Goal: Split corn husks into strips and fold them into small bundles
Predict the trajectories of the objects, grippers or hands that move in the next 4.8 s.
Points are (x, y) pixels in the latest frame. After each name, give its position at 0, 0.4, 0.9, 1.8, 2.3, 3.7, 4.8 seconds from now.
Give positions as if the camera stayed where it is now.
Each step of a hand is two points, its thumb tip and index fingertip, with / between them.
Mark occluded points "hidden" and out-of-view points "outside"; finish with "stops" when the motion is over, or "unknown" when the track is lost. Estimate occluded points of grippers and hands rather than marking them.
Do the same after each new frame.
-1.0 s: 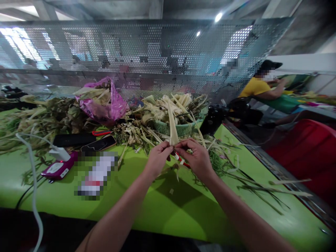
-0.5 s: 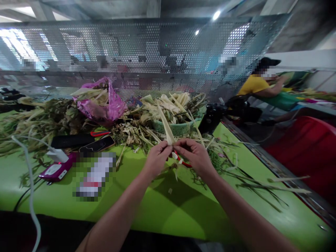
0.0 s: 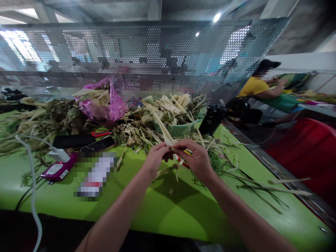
pale tapered corn husk: (165, 132) (166, 132) (170, 131) (186, 133) (166, 128) (159, 123) (168, 126)
red-handled scissors: (180, 160) (180, 160) (180, 160) (180, 160) (179, 152) (186, 156) (184, 157)
left hand: (171, 149)/(173, 152) (172, 148)/(176, 151) (173, 147)/(176, 153) (175, 147)/(173, 146) (160, 138)/(158, 139) (154, 134)/(153, 136) (161, 138)/(159, 141)
right hand: (175, 149)/(174, 148) (176, 148)/(175, 149) (179, 145)/(179, 142) (175, 147)/(173, 146) (191, 159)/(185, 153) (177, 156)/(174, 144) (175, 159)/(171, 153)

